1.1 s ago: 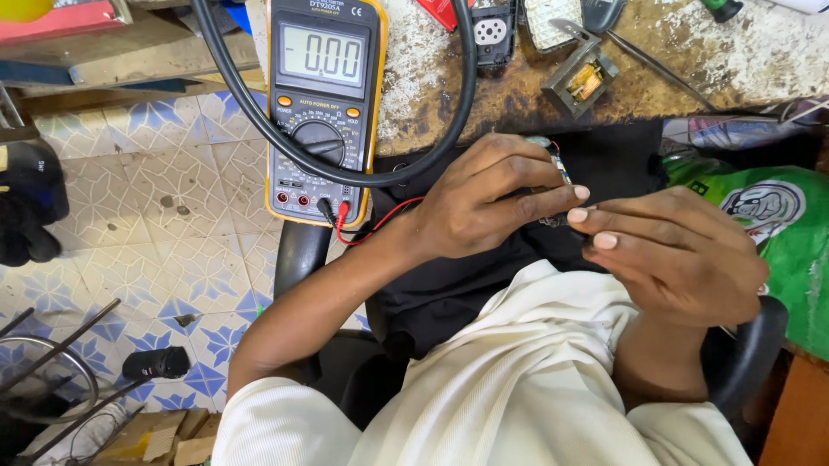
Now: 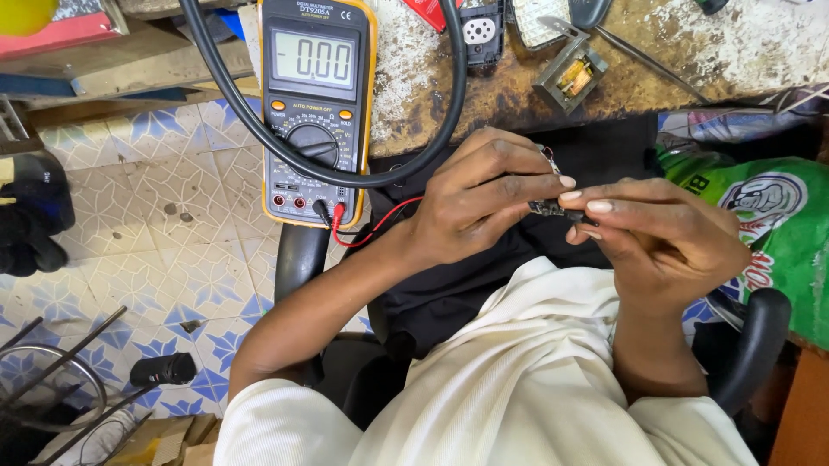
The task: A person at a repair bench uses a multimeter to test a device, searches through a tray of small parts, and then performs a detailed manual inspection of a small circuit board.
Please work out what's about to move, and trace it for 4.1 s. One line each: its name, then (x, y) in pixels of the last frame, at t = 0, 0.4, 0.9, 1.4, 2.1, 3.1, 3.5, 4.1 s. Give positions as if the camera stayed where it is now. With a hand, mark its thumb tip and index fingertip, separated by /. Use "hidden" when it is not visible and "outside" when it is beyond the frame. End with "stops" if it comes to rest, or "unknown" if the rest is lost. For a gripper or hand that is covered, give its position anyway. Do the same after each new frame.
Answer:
small blue circuit board with speaker: (547, 181) (547, 188) (547, 195) (546, 194) (543, 199) (536, 211) (553, 188) (554, 247)
black USB plug with wire: (576, 215) (580, 239) (585, 235) (589, 246) hidden (613, 233) (617, 212) (661, 239)
left hand: (528, 206)/(567, 182) (532, 212)/(563, 200) (544, 212)/(568, 197) (546, 219)/(568, 207) (548, 232)/(566, 222) (565, 236)/(562, 241) (581, 257)/(583, 230) (564, 290)/(593, 217)
right hand: (587, 213)/(600, 203) (594, 234)/(599, 228) (597, 236)/(608, 229) (599, 254)/(611, 237) (599, 265)/(603, 253) (575, 289)/(638, 240) (599, 238)/(643, 219) (639, 266)/(682, 242)

